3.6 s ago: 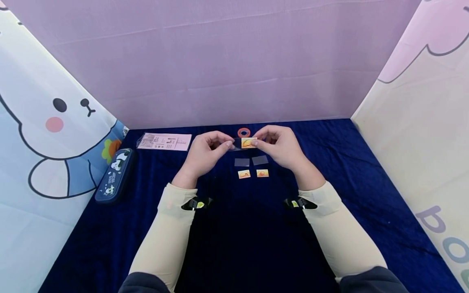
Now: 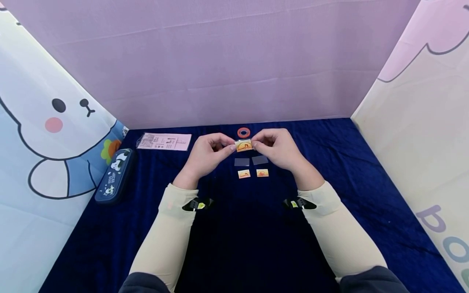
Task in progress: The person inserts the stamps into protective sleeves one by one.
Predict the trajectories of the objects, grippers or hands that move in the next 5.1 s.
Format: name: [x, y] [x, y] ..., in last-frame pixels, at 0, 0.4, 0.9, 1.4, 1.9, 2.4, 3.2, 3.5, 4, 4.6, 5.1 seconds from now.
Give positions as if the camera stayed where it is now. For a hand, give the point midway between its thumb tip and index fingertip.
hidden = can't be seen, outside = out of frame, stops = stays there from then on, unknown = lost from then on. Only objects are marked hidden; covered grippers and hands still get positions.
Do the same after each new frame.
yellow-orange postage stamp: [244, 145] [243, 145] [237, 141] [228, 138] [222, 141] [218, 147] [217, 158] [215, 159] [217, 161] stops
clear plastic stamp sleeve: [243, 145] [241, 145] [236, 141] [227, 138] [222, 141] [217, 147] [216, 158] [215, 159] [216, 161] [217, 160] [220, 161]
yellow-orange postage stamp: [244, 173] [244, 173] [244, 173] [244, 173] [244, 173] [244, 173] [244, 173] [244, 174] [244, 174] [246, 174] [252, 163]
left hand: [234, 146] [232, 146] [228, 143] [218, 140] [213, 141] [210, 145] [209, 154] [208, 156] [209, 159] [210, 158] [219, 156]
right hand: [250, 144] [251, 142] [254, 139] [253, 144] [248, 155] [249, 161] [246, 172] [245, 173] [245, 173] [248, 175] [253, 164]

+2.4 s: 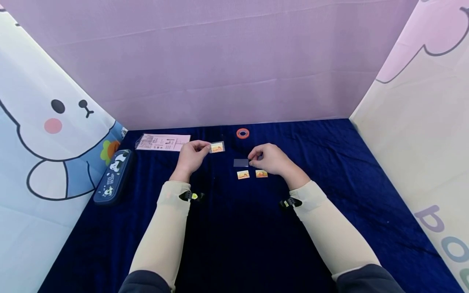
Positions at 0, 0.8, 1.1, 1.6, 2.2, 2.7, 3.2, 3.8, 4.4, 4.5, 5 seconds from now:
yellow-orange postage stamp: [217, 147] [216, 158] [214, 160] [216, 161] stops
clear plastic stamp sleeve: [216, 147] [215, 158] [214, 160] [215, 161] stops
yellow-orange postage stamp: [243, 174] [243, 174] [243, 174] [243, 174] [245, 175] [251, 164] [263, 149] [272, 140] [272, 140] [272, 140] [277, 137]
left hand: [209, 146] [208, 155] [207, 157] [208, 160] [209, 159] [218, 157] [234, 164] [238, 165] [237, 169] [237, 169] [238, 164]
right hand: [248, 162] [245, 172] [244, 173] [244, 174] [247, 175] [252, 164] [264, 150] [274, 142] [274, 141] [274, 141] [277, 138]

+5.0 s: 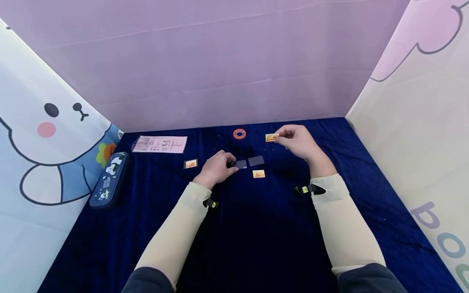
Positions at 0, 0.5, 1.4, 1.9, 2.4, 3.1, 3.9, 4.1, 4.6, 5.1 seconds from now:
yellow-orange postage stamp: [273, 138] [279, 132] [276, 134] [269, 137] [262, 138] [251, 139] [248, 139] [247, 140] [243, 142] [242, 143]
clear plastic stamp sleeve: [240, 164] [239, 165] [233, 157] [228, 147] [223, 146] [226, 146] [229, 147] stops
left hand: [235, 165] [237, 165] [231, 158] [225, 149] [220, 147] [222, 148] stops
right hand: [274, 138] [281, 134] [278, 135] [271, 137] [263, 138] [252, 139] [250, 140] [249, 140] [245, 142] [243, 143]

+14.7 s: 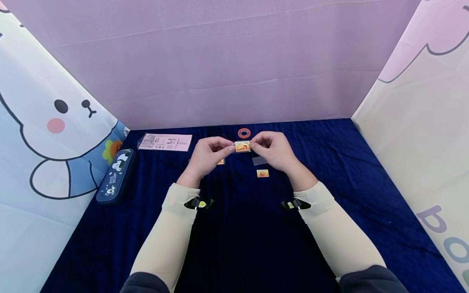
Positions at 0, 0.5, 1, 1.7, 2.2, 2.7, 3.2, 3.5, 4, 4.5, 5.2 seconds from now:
yellow-orange postage stamp: [243, 146] [242, 146] [239, 145] [236, 146] [236, 151] [236, 157] [239, 161] [238, 161] [238, 162] [239, 162] hidden
clear plastic stamp sleeve: [241, 146] [241, 146] [239, 145] [236, 146] [236, 151] [236, 157] [238, 161] [237, 161] [237, 162] [238, 162] hidden
yellow-orange postage stamp: [262, 173] [262, 173] [262, 173] [262, 173] [262, 173] [262, 173] [262, 173] [262, 173] [265, 172] [273, 162] [298, 135]
left hand: [232, 147] [232, 147] [230, 146] [228, 147] [227, 152] [229, 157] [232, 160] [231, 160] [229, 159] [235, 158] [252, 158]
right hand: [248, 145] [248, 144] [253, 141] [259, 148] [264, 162] [267, 169] [265, 171] [264, 172] [268, 174] [274, 163] [299, 137]

